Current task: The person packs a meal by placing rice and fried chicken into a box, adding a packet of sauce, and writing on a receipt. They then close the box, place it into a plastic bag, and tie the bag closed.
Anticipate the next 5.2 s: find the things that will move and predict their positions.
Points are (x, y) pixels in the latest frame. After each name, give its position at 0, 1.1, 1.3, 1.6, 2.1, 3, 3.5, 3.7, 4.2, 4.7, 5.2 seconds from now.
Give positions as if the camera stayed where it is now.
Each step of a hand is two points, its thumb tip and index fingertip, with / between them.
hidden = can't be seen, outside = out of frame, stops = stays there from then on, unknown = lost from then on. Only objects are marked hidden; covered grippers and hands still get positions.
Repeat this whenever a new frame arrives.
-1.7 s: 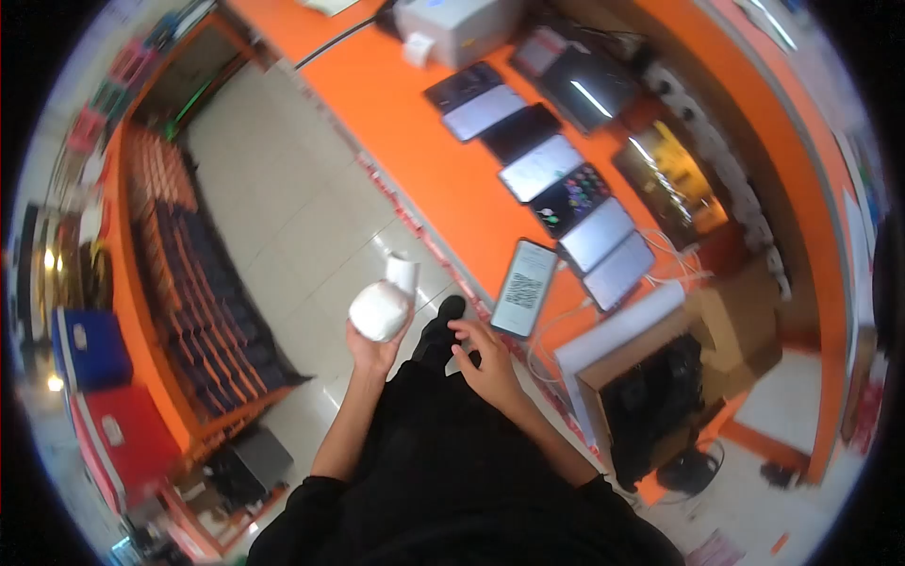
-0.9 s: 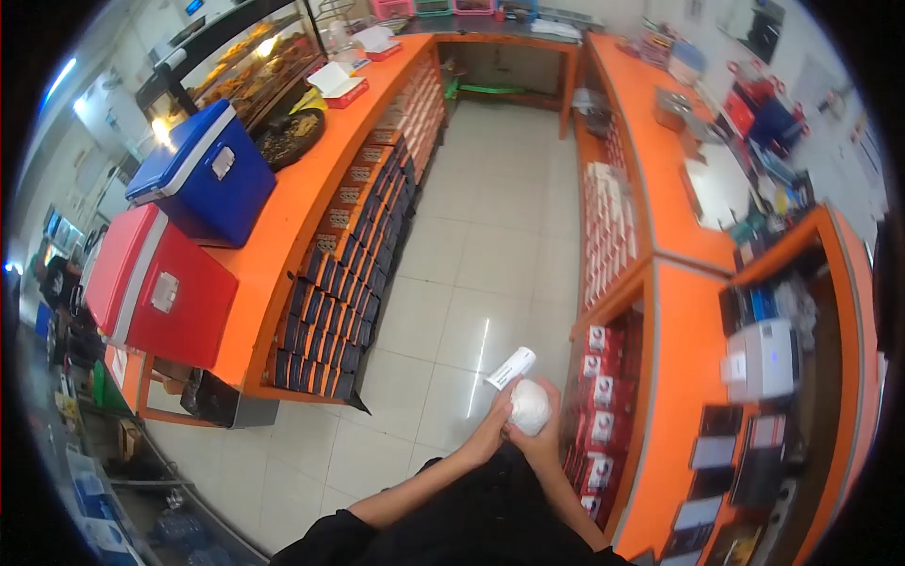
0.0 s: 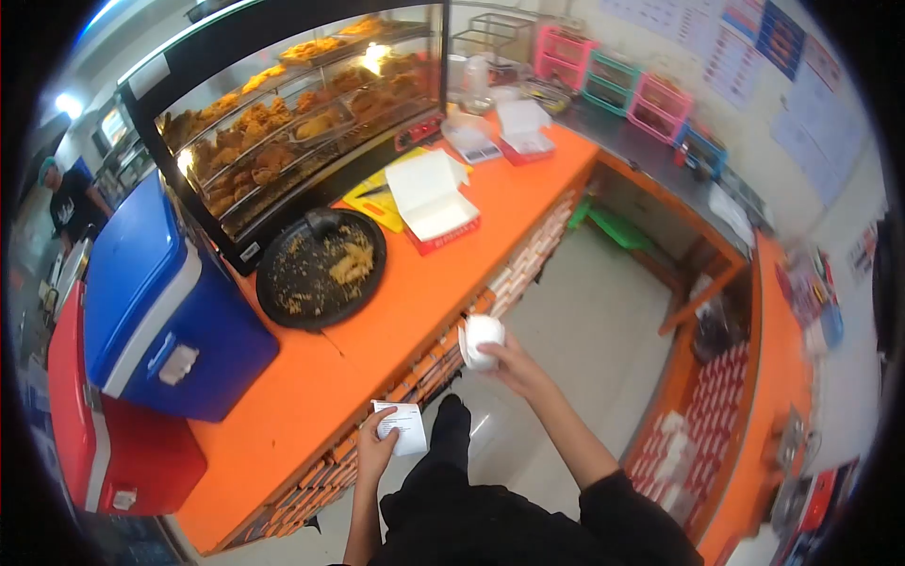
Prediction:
white wrapped rice ball: (482, 341) (498, 189) (504, 178) (498, 186) (508, 185) stops
white paper receipt: (402, 427) (489, 226) (488, 235) (524, 200) stops
white and red cardboard meal box: (440, 216) (440, 216) (506, 161) (500, 171) stops
knife with yellow handle: (379, 190) (379, 190) (379, 190) (379, 190) (406, 192) (411, 170) stops
clear plastic glove: hidden (413, 168) (413, 168) (413, 168) (396, 164) (478, 175) (478, 151) (477, 136) (492, 81) (451, 68) (443, 53)
left hand: (397, 426)/(395, 405) (491, 228)/(479, 215) (492, 241)/(479, 227) (529, 202)/(516, 193) (408, 180)/(397, 163) (456, 174)/(446, 169) (513, 169)/(500, 170) (513, 145)/(506, 143) (489, 177)/(470, 172) (474, 202)/(452, 207) (452, 258)/(436, 272)
right hand: (481, 342)/(481, 319) (513, 195)/(497, 191) (516, 181)/(502, 177) (513, 193)/(496, 185) (432, 173)/(431, 176) (464, 180)/(464, 185) (478, 143)/(449, 150) (471, 130)/(439, 135) (473, 55)/(470, 58) (439, 56)/(438, 54) (435, 39)/(433, 40)

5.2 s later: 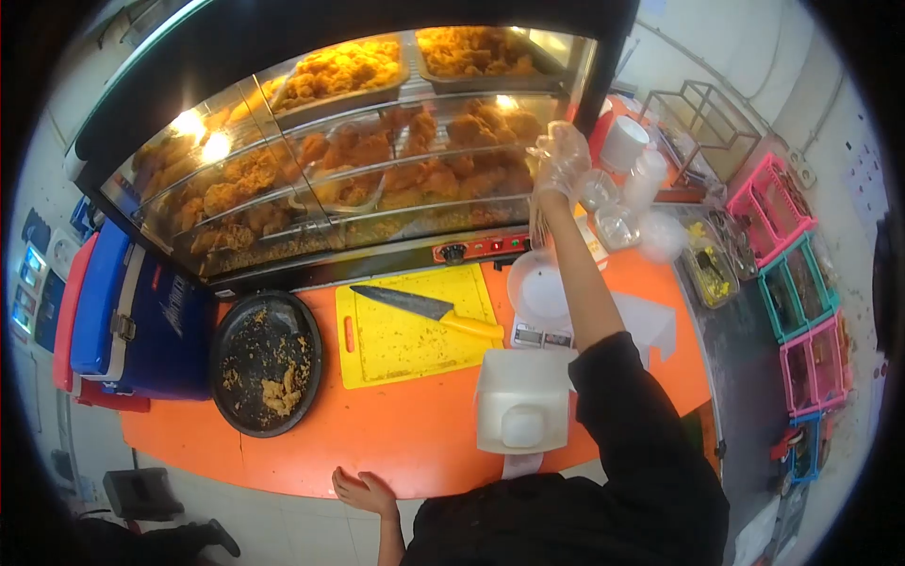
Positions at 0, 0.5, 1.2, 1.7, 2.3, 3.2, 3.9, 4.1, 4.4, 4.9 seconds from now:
clear plastic glove: (560, 163) (342, 231) (436, 193) (524, 180) (540, 206) (570, 413) (514, 426) (534, 432) (570, 435) (563, 438)
sliding glass warmer door: (431, 149) (423, 147) (255, 190) stops
piece of fried chicken: hidden hidden (531, 171) (511, 180) (516, 173) (542, 410) (489, 406) (503, 411) (546, 415) (556, 416)
left hand: (362, 470)/(339, 467) (362, 468)/(343, 467) (363, 469)/(350, 466) (362, 467)/(349, 465) (361, 468)/(349, 467) (482, 429)/(473, 406) (478, 425)/(475, 406) (480, 426)/(478, 406) (480, 425)/(478, 406) (486, 423)/(485, 405)
right hand: (557, 124)/(552, 124) (315, 218)/(314, 209) (412, 165)/(426, 144) (511, 162)/(514, 159) (522, 185)/(526, 167) (538, 426)/(550, 391) (489, 414)/(503, 400) (509, 418)/(524, 389) (550, 414)/(560, 394) (557, 416)/(562, 393)

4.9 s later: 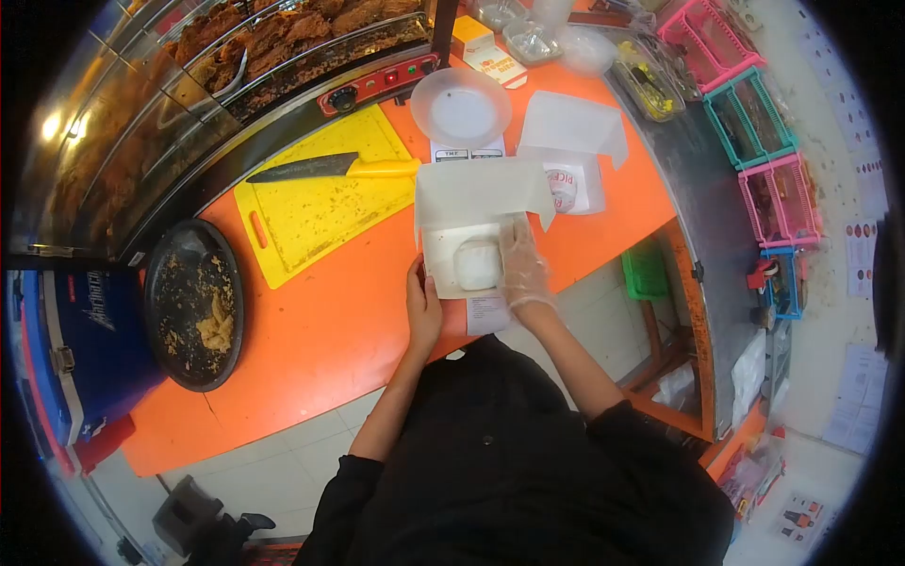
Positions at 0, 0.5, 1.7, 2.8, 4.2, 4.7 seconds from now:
white and red cardboard meal box: (475, 250) (474, 247) (465, 240) hidden (484, 213) (484, 213)
clear plastic glove: (525, 269) (539, 267) (521, 248) (736, 161) (711, 169) (530, 261)
piece of fried chicken: (509, 248) (509, 235) (504, 220) hidden (509, 208) (509, 208)
clear packet of green vegetables: hidden hidden hidden (702, 127) (590, 233) (458, 254)
packet of orange sauce: hidden hidden hidden hidden (674, 154) (463, 233)
left hand: (429, 272)/(422, 252) (428, 272)/(421, 252) (435, 276)/(425, 258) (713, 123)/(702, 118) (600, 241)/(587, 233) (466, 251)/(450, 246)
right hand: (509, 244)/(508, 216) (506, 249)/(520, 209) (502, 229)/(504, 209) (721, 138)/(715, 136) (685, 147)/(659, 130) (484, 232)/(483, 223)

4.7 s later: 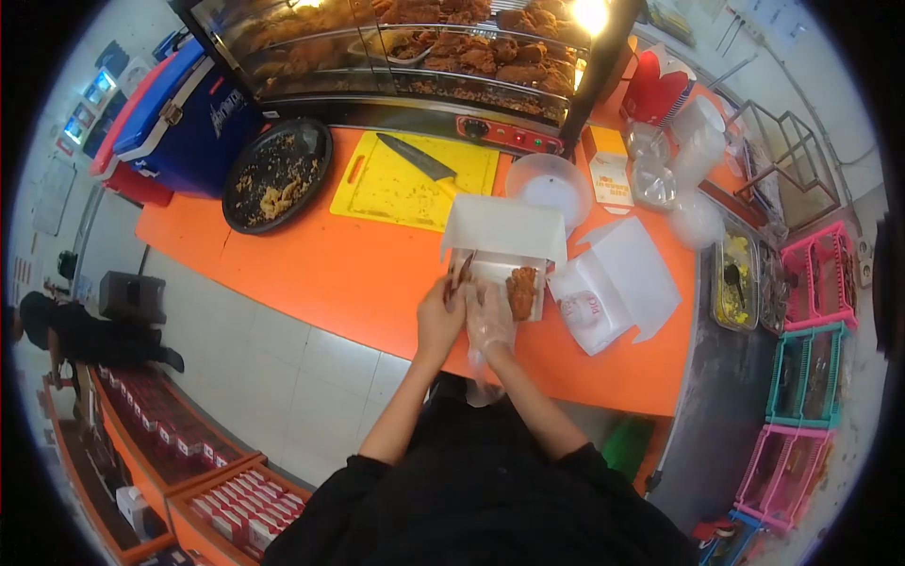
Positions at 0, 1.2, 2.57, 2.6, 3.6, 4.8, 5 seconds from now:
white wrapped rice ball: (486, 292) (486, 292) (486, 292) (486, 292) (486, 292) (490, 295) (486, 312)
white paper receipt: (482, 331) (482, 331) (482, 331) (482, 331) (482, 331) (497, 344) (482, 351)
knife with yellow handle: (428, 167) (436, 173) (392, 182) stops
clear plastic glove: (489, 325) (359, 181) (397, 170) (397, 170) (397, 170) (397, 170) hidden
sliding glass warmer door: (304, 50) (304, 50) (446, 21) (451, 19) (476, 10) (536, 33) hidden
piece of fried chicken: (522, 291) (522, 291) (522, 291) (522, 291) (522, 291) (524, 293) (514, 324)
left hand: (455, 284)/(449, 273) (376, 168)/(357, 154) (356, 4)/(358, 3) (354, 2)/(357, 1) (554, 35)/(564, 17) (492, 336)/(496, 331) (493, 337)/(502, 334)
right hand: (478, 282)/(487, 280) (447, 190)/(455, 178) (380, 253)/(389, 223) (382, 256)/(391, 226) (467, 312)/(473, 306) (538, 301)/(540, 299) (520, 348)/(522, 348)

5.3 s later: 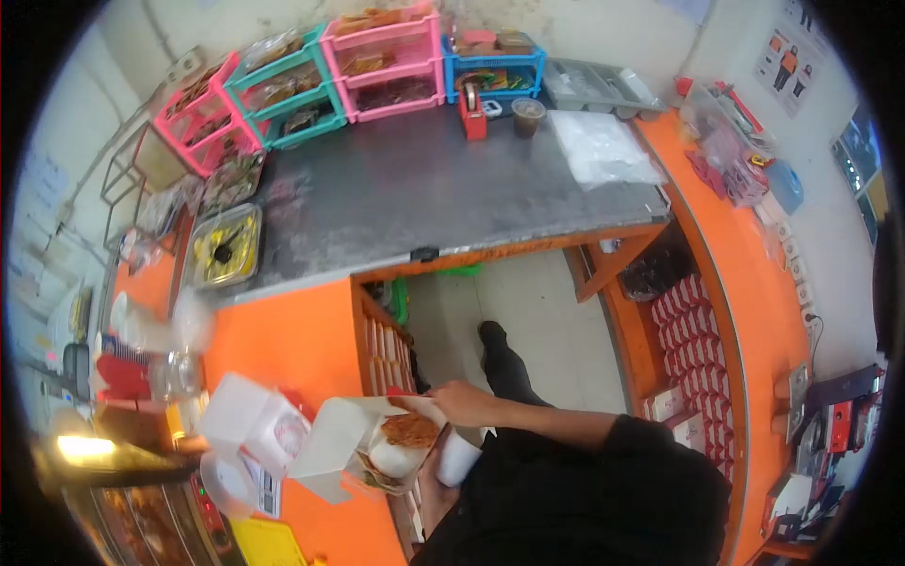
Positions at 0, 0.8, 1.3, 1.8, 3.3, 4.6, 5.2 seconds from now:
white wrapped rice ball: (394, 453) (437, 170) (441, 172) (449, 169) stops
white paper receipt: (458, 457) (463, 190) (462, 194) (454, 201) stops
white and red cardboard meal box: (385, 447) (441, 157) (443, 157) stops
piece of fried chicken: (410, 430) (460, 169) (464, 170) stops
clear packet of green vegetables: (379, 475) (419, 174) stops
black pen: hidden (509, 103) (507, 113) (555, 129) (482, 221) (529, 195) (524, 181)
left hand: (435, 448)/(439, 434) (450, 166)/(448, 169) (456, 182)/(422, 179) (447, 200)/(433, 180) (442, 211)/(436, 181) (424, 175)/(407, 156) (411, 148)/(406, 138)
right hand: (438, 412)/(434, 402) (520, 163)/(523, 173) (521, 114)/(518, 111) (535, 124)/(534, 121) (448, 193)/(453, 199) (509, 175)/(520, 173) (476, 129)/(470, 119)

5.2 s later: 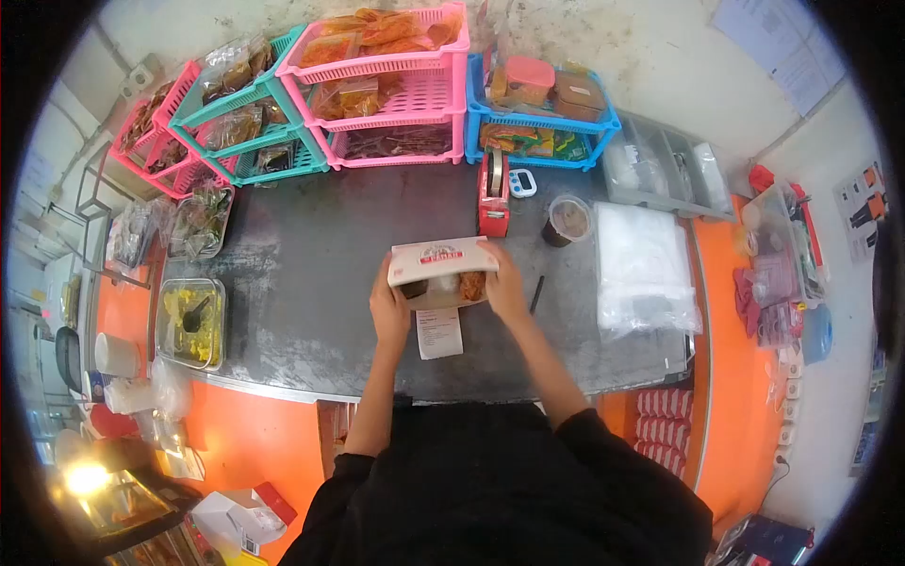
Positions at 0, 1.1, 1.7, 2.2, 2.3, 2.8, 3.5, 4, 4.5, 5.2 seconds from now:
white paper receipt: (438, 333) (438, 333) (438, 333) (438, 333) (438, 333) (438, 333) (438, 333) (438, 333) (438, 333) (426, 304)
strip of clear tape: hidden hidden hidden hidden hidden (497, 203) (499, 233) (468, 310) (462, 310) hidden
left hand: (393, 274)/(390, 252) (390, 272)/(393, 251) (408, 304)/(393, 262) (409, 308)/(414, 276) (426, 320)/(441, 294) (437, 309)/(438, 303) (447, 307)/(444, 294) (448, 305)/(442, 298) (451, 313)/(456, 293) (424, 297)/(399, 278)
right hand: (489, 257)/(483, 240) (479, 301)/(485, 252) (477, 309)/(477, 264) (475, 310)/(462, 289) (474, 306)/(463, 285) (491, 205)/(494, 204) (499, 231)/(498, 233) (477, 304)/(477, 308) (465, 316)/(478, 319) (492, 285)/(496, 286)

